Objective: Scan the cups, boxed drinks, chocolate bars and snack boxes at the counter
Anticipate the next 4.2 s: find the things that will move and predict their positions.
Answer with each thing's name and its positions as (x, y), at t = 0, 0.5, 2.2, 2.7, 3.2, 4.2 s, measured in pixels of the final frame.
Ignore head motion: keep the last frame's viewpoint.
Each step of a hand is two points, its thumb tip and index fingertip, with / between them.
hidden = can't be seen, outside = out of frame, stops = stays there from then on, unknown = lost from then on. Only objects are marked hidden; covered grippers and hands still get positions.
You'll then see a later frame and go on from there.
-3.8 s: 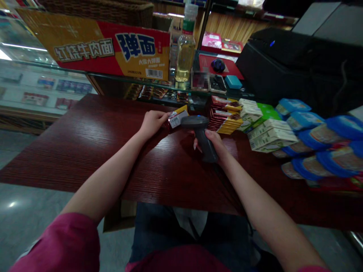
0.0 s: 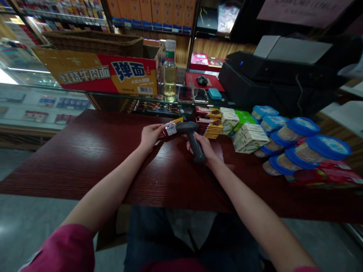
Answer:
dark grey barcode scanner: (192, 138) (193, 140) hidden (194, 143) (227, 149) (204, 152)
maroon and yellow chocolate bar: (172, 127) (174, 129) (118, 113) stops
maroon and yellow chocolate bar: (209, 122) (209, 122) (209, 122) (209, 122) (209, 122) (178, 135)
left hand: (167, 125)/(167, 125) (167, 126)/(168, 126) (124, 125)/(127, 117) (124, 123)/(124, 112) (190, 123)/(197, 110) (172, 134)/(171, 134)

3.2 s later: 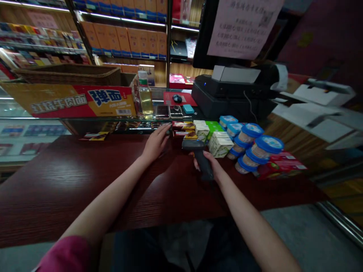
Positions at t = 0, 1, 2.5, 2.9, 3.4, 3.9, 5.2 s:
dark grey barcode scanner: (200, 156) (180, 163) (158, 158) (160, 157) (181, 155) (205, 157) (193, 169)
maroon and yellow chocolate bar: (184, 134) (157, 150) (90, 136) (93, 135) stops
maroon and yellow chocolate bar: hidden (183, 136) (183, 136) (183, 136) (183, 136) (185, 136) (165, 151)
left hand: (166, 138)/(171, 126) (151, 150)/(151, 150) (80, 144)/(88, 138) (77, 144)/(88, 135) (121, 151)/(128, 140) (173, 141)/(177, 135) (154, 150)/(156, 149)
right hand: (202, 150)/(191, 155) (180, 162)/(175, 164) (156, 153)/(154, 158) (159, 152)/(156, 157) (183, 154)/(175, 155) (210, 157)/(197, 157) (196, 168)/(186, 167)

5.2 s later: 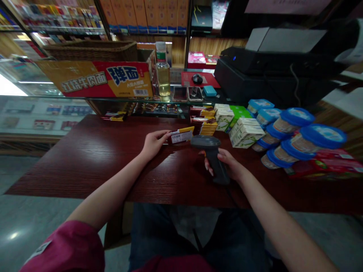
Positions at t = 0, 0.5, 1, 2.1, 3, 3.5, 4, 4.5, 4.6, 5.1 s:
dark grey barcode scanner: (212, 156) (210, 155) (191, 147) (209, 144) (220, 151) (210, 154) (210, 156) (180, 145) (177, 143) (180, 144)
maroon and yellow chocolate bar: (181, 135) (108, 114) (112, 115) (112, 115) (112, 115) (112, 115) (112, 115) hidden hidden hidden
maroon and yellow chocolate bar: (204, 122) (204, 122) (204, 122) (204, 122) (187, 132) (186, 140) (145, 115) (108, 113) (108, 113) (113, 113)
left hand: (171, 134)/(172, 133) (98, 116)/(101, 113) (101, 121)/(105, 115) unknown
right hand: (217, 156)/(203, 154) (213, 151)/(203, 152) (192, 141)/(184, 147) (213, 142)/(201, 141) (224, 152)/(210, 149) (210, 152)/(201, 153) (210, 152)/(203, 154) (178, 141)/(174, 145) (175, 138)/(171, 143) (178, 138)/(175, 144)

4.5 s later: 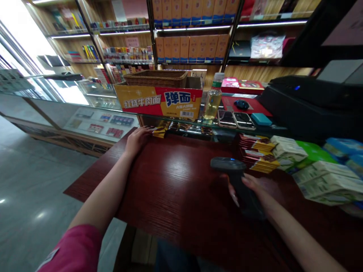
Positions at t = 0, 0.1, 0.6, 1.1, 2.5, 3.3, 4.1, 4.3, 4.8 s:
dark grey barcode scanner: (238, 182) (233, 179) (236, 180) (271, 186) (287, 204) (186, 154) (191, 152) (195, 154) (278, 184)
maroon and yellow chocolate bar: hidden hidden hidden hidden (238, 162) (157, 128) (159, 128) stops
left hand: (147, 133)/(151, 132) (147, 133)/(151, 131) (147, 135)/(153, 127) (177, 148)/(185, 139) (225, 157)/(226, 154) (148, 131)/(152, 128) (153, 136)/(158, 129) (154, 136)/(159, 128) (238, 162)/(246, 149)
right hand: (239, 177)/(225, 177) (235, 174)/(222, 175) (236, 172)/(226, 177) (278, 182)/(256, 179) (295, 202)/(268, 195) (183, 148)/(182, 152) (190, 145)/(187, 151) (194, 148)/(193, 153) (282, 179)/(268, 178)

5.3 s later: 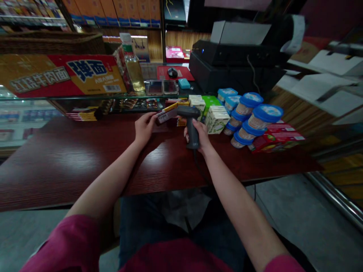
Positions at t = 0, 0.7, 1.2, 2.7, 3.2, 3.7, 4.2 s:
dark grey barcode scanner: (191, 124) (179, 133) (147, 134) (170, 129) (197, 126) (184, 136) (181, 138)
maroon and yellow chocolate bar: (167, 113) (160, 121) (77, 108) (79, 112) stops
maroon and yellow chocolate bar: hidden hidden (166, 116) hidden (180, 119) (165, 126) (163, 126)
left hand: (156, 116)/(158, 114) (151, 120)/(153, 120) (69, 116)/(75, 113) (140, 126)/(143, 114) (168, 124)/(173, 119) (156, 123)/(158, 122) (155, 123)/(157, 122)
right hand: (192, 118)/(186, 124) (179, 127)/(175, 133) (142, 126)/(143, 134) (166, 126)/(168, 129) (199, 120)/(192, 124) (184, 129)/(179, 135) (180, 132)/(177, 138)

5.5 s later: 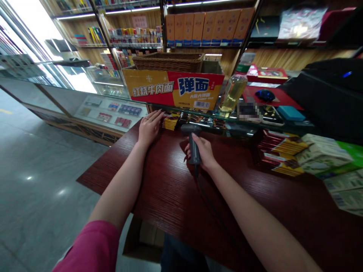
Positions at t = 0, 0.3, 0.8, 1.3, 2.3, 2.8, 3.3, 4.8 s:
dark grey barcode scanner: (193, 141) (198, 140) (279, 176) (347, 221) (330, 218) (326, 217) (221, 150) (241, 163)
maroon and yellow chocolate bar: (281, 161) (281, 161) (291, 165) (301, 168) (276, 175) (248, 147) (174, 118) (174, 115)
left hand: (160, 123)/(166, 114) (162, 125)/(169, 118) (229, 160)/(245, 149) (258, 166)/(269, 157) (258, 161)/(254, 161) (227, 146)/(220, 140) (160, 120)/(164, 116) (192, 135)/(199, 124)
right hand: (191, 132)/(189, 139) (199, 132)/(194, 138) (284, 172)/(269, 170) outside/(317, 204) (347, 212)/(304, 205) (336, 211)/(298, 203) (225, 138)/(213, 146) (246, 156)/(234, 157)

